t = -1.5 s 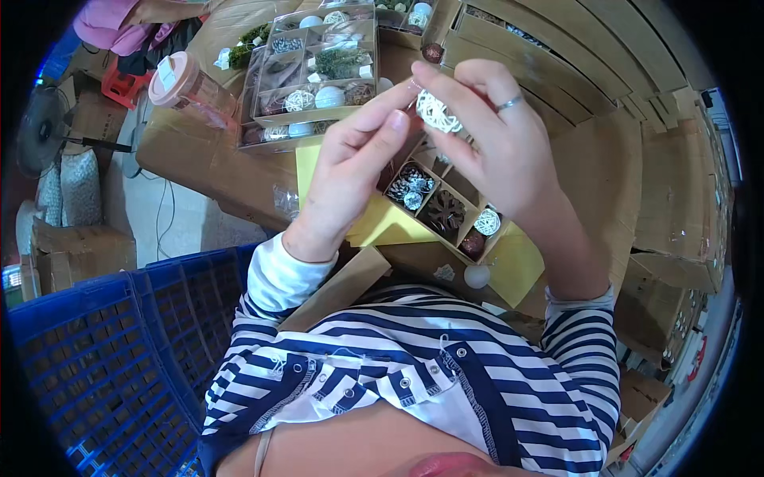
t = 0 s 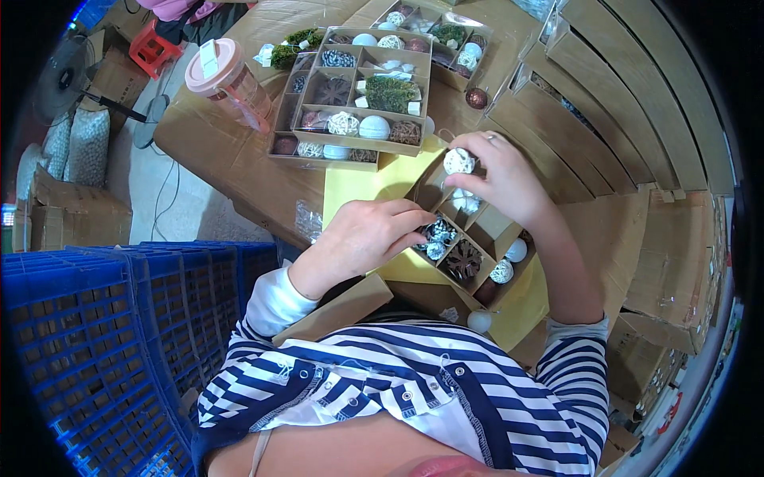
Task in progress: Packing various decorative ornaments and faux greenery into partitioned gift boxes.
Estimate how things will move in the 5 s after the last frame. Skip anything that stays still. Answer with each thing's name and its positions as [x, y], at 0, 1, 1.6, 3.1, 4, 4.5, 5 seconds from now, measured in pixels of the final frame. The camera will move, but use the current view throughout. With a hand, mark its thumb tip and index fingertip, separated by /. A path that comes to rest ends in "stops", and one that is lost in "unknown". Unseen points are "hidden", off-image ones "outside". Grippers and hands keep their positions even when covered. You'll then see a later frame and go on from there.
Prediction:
white wicker ball: [460, 162] [437, 190] [438, 191] [438, 191] [438, 191] [440, 192] [441, 199]
white bauble: [479, 321] [479, 321] [497, 316] [468, 279] [433, 222] [428, 228] [430, 245]
left hand: [423, 241]/[428, 221] [426, 205]/[438, 191] [427, 211]/[434, 186] [460, 254]/[467, 264] [412, 224]/[420, 189] [425, 236]/[433, 192] [434, 248]/[450, 182]
right hand: [450, 179]/[458, 149] [513, 334]/[509, 316] [503, 328]/[495, 316] [469, 296]/[473, 252] [428, 239]/[441, 208] [426, 239]/[432, 211] [458, 223]/[457, 191]

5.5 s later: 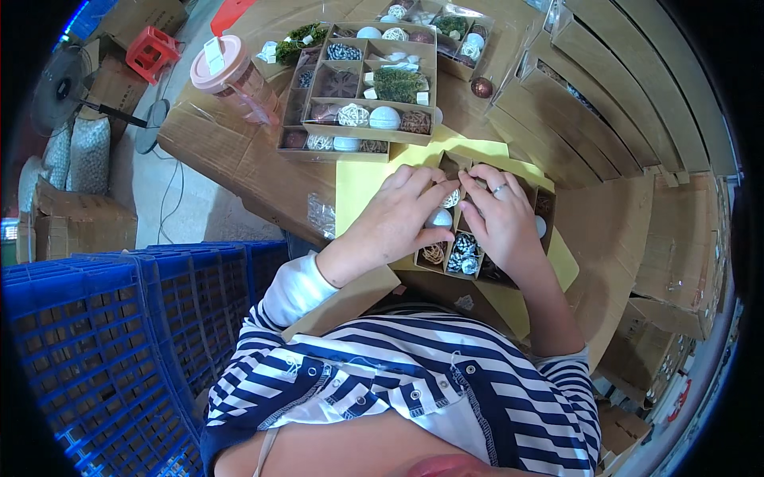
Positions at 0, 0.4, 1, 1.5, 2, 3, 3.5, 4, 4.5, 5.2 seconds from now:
white wicker ball: [450, 196] [452, 203] [445, 211] [441, 218] [445, 215] [443, 216] [442, 216] [450, 214] stops
white bauble: [439, 219] [439, 219] [439, 219] [439, 219] [439, 219] [439, 219] [439, 219] [438, 240] [456, 216] [445, 194]
left hand: [446, 237]/[457, 184] [451, 217]/[454, 195] [447, 235]/[451, 201] [443, 244]/[447, 207] [444, 227]/[447, 206] [409, 219]/[434, 221] [416, 227]/[432, 221] [426, 251]/[431, 228] [450, 231]/[454, 195] [443, 211]/[439, 175]
right hand: [466, 205]/[465, 178] [475, 202]/[467, 181] [613, 225]/[605, 206] [595, 228]/[586, 209] [589, 231]/[581, 213] [588, 231]/[580, 215] [576, 236]/[569, 222] [577, 246]/[570, 229] [572, 244]/[565, 229] [569, 241]/[562, 226]

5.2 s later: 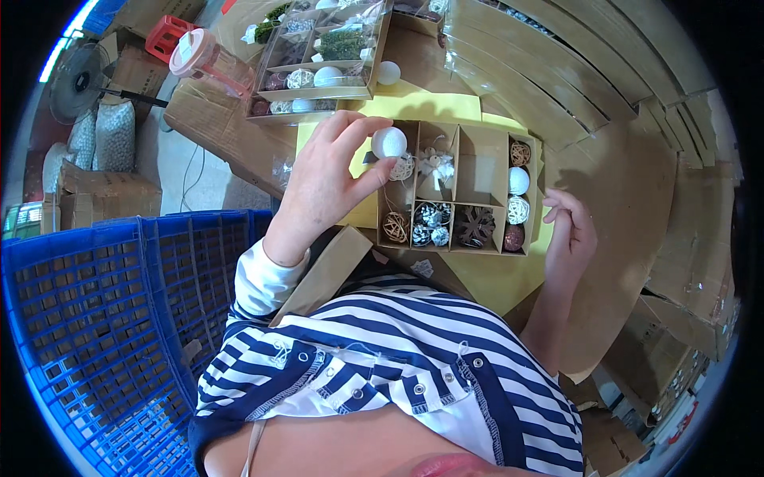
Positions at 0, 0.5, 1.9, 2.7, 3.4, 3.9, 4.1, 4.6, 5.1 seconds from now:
white bauble: [389, 144] [394, 188] [394, 201] stops
red glitter bauble: hidden hidden hidden [416, 111] [424, 230] [440, 194] [436, 192] [401, 137] [414, 144]
left hand: [390, 163]/[385, 126] [380, 201]/[402, 171] [400, 217]/[416, 151] [381, 163]/[363, 90] [401, 181]/[407, 169] [404, 200]/[412, 185] [402, 196]/[408, 180] [381, 159]/[391, 114] [397, 154]/[399, 144]
right hand: [561, 210]/[550, 191] [559, 210]/[550, 190] [452, 48]/[471, 46] [453, 120]/[430, 100] [419, 268]/[415, 218] [422, 218]/[442, 180] [417, 226]/[437, 180] [386, 162]/[404, 134] [404, 173]/[423, 135]

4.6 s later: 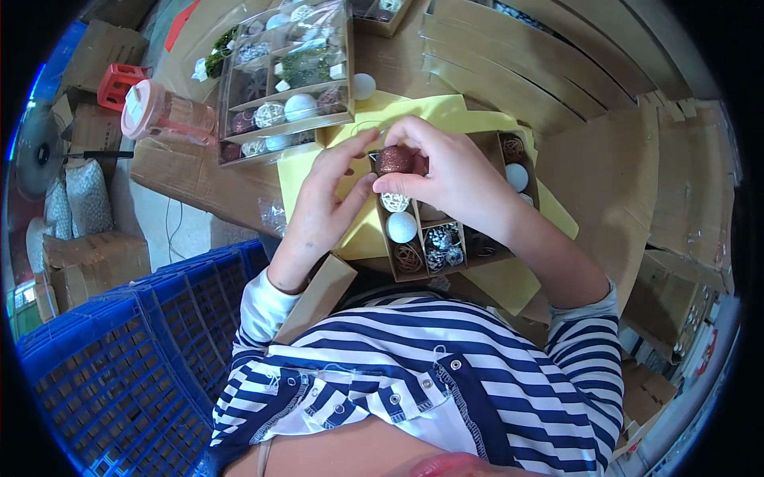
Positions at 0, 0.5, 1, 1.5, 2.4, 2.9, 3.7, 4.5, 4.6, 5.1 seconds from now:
red glitter bauble: [395, 163] [410, 167] [399, 165] [381, 173] [391, 165] stops
filled gift box with clear lid: [318, 298] [318, 298] [318, 298] [318, 298] [294, 277] [304, 275] [316, 315] [297, 290] stops
clear plastic lid: hidden hidden hidden hidden hidden hidden hidden [203, 49] [203, 49] [249, 27]
small white sachet: [201, 69] [201, 69] [201, 69] [201, 69] [201, 69] [201, 69] [201, 69] [201, 69] [201, 69] [206, 51]
left hand: [373, 183]/[374, 134] [389, 175]/[390, 165] [389, 174]/[389, 149] [351, 176]/[356, 159] [265, 253]/[264, 221] [260, 234]/[267, 215] [304, 367]/[316, 287] [240, 111]/[234, 96] [246, 108]/[229, 86] [294, 112]/[286, 92]
right hand: [382, 189]/[393, 154] [402, 195]/[413, 151] [394, 183]/[401, 145] [390, 189]/[384, 153] [389, 156]/[396, 144] [384, 144]/[399, 138] [600, 160]/[584, 153] [486, 169]/[482, 157] [435, 154]/[430, 139] [264, 7]/[269, 4]

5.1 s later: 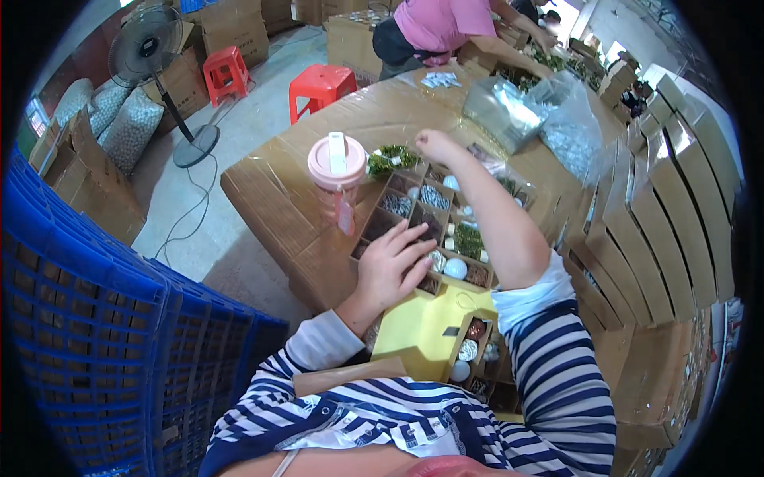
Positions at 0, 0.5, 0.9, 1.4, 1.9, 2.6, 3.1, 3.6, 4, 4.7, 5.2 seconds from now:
clear plastic lid: [394, 149] [391, 127] [438, 105] [479, 216] [521, 395] [588, 393] [600, 386] stops
bunch of mini green trees: [382, 163] [370, 132] [433, 91] [453, 176] [471, 413] [554, 397] [561, 391] [568, 389] [577, 394] [568, 407] [550, 369]
bunch of mini green trees: [402, 156] [395, 127] [456, 102] [499, 189] [523, 415] [577, 411] [589, 406] stops
small white sachet: [361, 144] [362, 131] [424, 80] [430, 148] [457, 395] [555, 378] [565, 372] stops
left hand: [428, 261]/[431, 243] [426, 257]/[428, 241] [417, 258]/[421, 244] [418, 349]/[431, 334] [490, 372]/[505, 345] [485, 392]/[483, 386] [500, 420]/[505, 416] [503, 418]/[506, 414] [506, 408]/[506, 406] [545, 391]/[557, 375] [560, 361]/[585, 333]
right hand: [414, 143]/[415, 141] [443, 126]/[439, 130] [480, 143]/[472, 139] [531, 267]/[521, 253] [554, 421]/[548, 409] [583, 432]/[584, 421] [564, 407]/[573, 402] [581, 402]/[584, 402] [600, 400]/[601, 399] [594, 403]/[600, 398] [556, 370]/[561, 365]

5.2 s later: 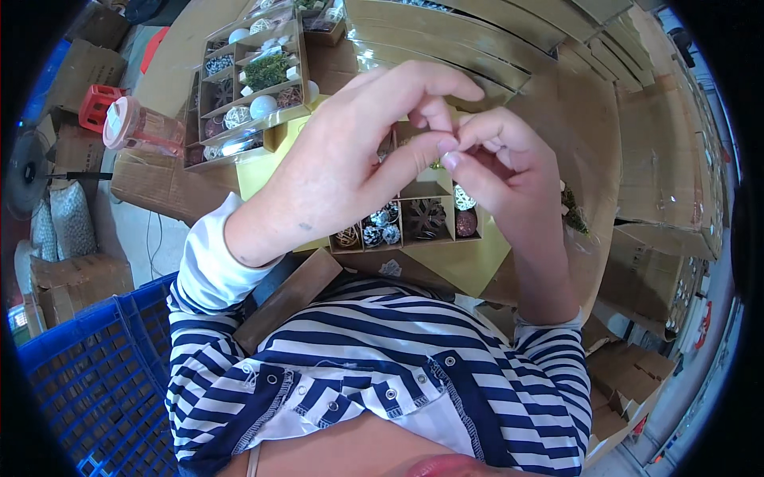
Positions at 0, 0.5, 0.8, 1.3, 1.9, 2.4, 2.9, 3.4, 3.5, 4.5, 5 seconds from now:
bunch of mini green trees: [437, 163] [433, 182] [429, 153] [441, 156] [450, 158] [450, 214] [422, 170] [408, 157] [405, 154] [426, 153] [426, 153]
left hand: [436, 144]/[458, 81] [435, 198]/[452, 143] [420, 180]/[444, 106] [420, 134]/[444, 155] [403, 131]/[432, 122] [422, 215]/[440, 192] [399, 209]/[431, 189] [393, 202]/[423, 183] [390, 200]/[420, 184] [415, 211]/[429, 190] [424, 233]/[443, 200]
right hand: [446, 162]/[450, 150] [457, 110]/[462, 88] [467, 113]/[451, 93] [490, 124]/[483, 111] [549, 214]/[553, 205] [427, 178]/[417, 167] [406, 144]/[400, 140] [425, 164]/[422, 155] [422, 166]/[422, 155] [526, 189]/[532, 187] [587, 223]/[592, 219]

